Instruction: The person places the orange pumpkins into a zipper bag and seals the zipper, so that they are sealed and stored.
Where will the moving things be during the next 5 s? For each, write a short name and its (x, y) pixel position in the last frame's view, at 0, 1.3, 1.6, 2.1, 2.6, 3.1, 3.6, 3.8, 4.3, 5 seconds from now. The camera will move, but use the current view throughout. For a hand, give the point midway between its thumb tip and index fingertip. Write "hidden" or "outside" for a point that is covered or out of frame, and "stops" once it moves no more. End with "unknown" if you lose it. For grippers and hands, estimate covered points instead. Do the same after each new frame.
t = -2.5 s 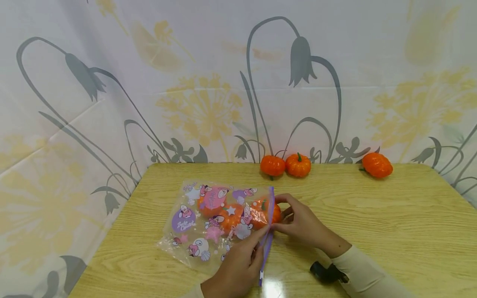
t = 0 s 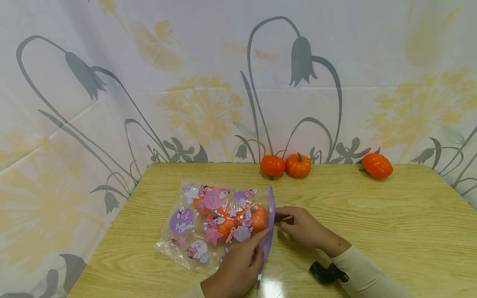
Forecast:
small orange pumpkin: (273, 166) (273, 166) (270, 167) (270, 166) (271, 166) (275, 169) (290, 175) (294, 180) (289, 196) (285, 207)
right hand: (275, 217) (279, 179) (272, 172) (268, 169) (270, 168) (271, 172) (286, 175) (290, 179) (289, 194) (288, 203)

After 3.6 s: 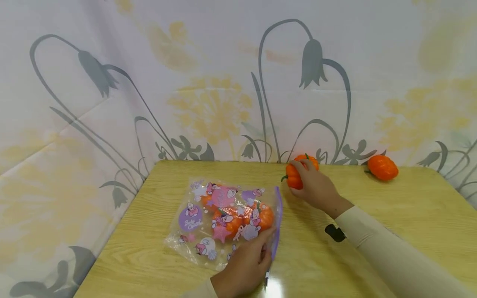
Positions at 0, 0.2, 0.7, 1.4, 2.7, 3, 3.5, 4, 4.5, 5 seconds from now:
small orange pumpkin: (297, 175) (301, 180) (296, 196) (292, 206) (283, 218) (280, 218) (278, 215) (275, 213) (269, 211) (266, 208)
right hand: (292, 175) (297, 180) (296, 194) (294, 202) (283, 215) (282, 215) (283, 213) (286, 212) (285, 212) (288, 208)

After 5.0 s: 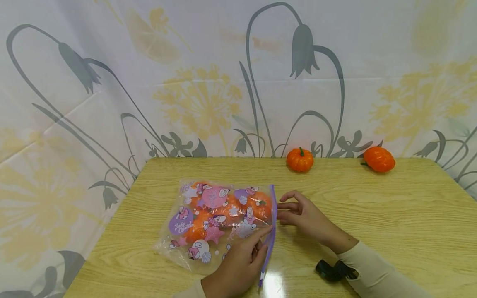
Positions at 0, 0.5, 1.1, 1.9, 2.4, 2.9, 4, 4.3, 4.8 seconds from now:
small orange pumpkin: (300, 160) (300, 160) (300, 160) (297, 161) (297, 161) (297, 161) (297, 173) (298, 181) (297, 199)
right hand: (281, 206) (290, 194) (298, 173) (294, 163) (292, 161) (290, 162) (293, 176) (292, 182) (292, 202)

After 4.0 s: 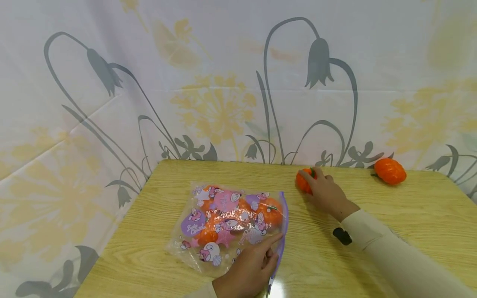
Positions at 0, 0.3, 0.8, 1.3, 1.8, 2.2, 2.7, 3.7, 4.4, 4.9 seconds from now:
small orange pumpkin: (308, 180) (308, 188) (308, 206) (305, 221) (305, 227) (299, 230) (291, 237) (278, 233) (273, 228) (263, 228)
right hand: (303, 182) (302, 189) (302, 208) (300, 218) (301, 224) (295, 229) (290, 232) (276, 230) (279, 224) (278, 232)

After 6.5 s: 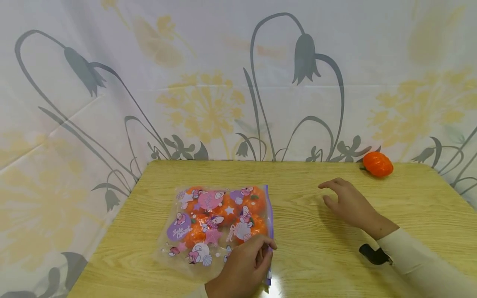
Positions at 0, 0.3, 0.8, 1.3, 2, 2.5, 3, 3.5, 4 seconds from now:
small orange pumpkin: (378, 165) (378, 165) (378, 165) (376, 163) (374, 162) (376, 164) (373, 170) (340, 185) (301, 215)
right hand: (322, 193) (335, 188) (359, 177) (365, 169) (367, 162) (370, 165) (365, 169) (335, 184) (299, 209)

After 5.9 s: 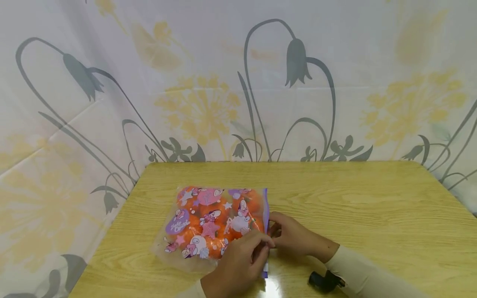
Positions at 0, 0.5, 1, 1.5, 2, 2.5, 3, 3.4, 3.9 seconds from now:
left hand: (273, 245) (273, 253) (263, 276) (263, 268) (263, 267) (265, 267) (266, 266) (263, 262) (268, 260)

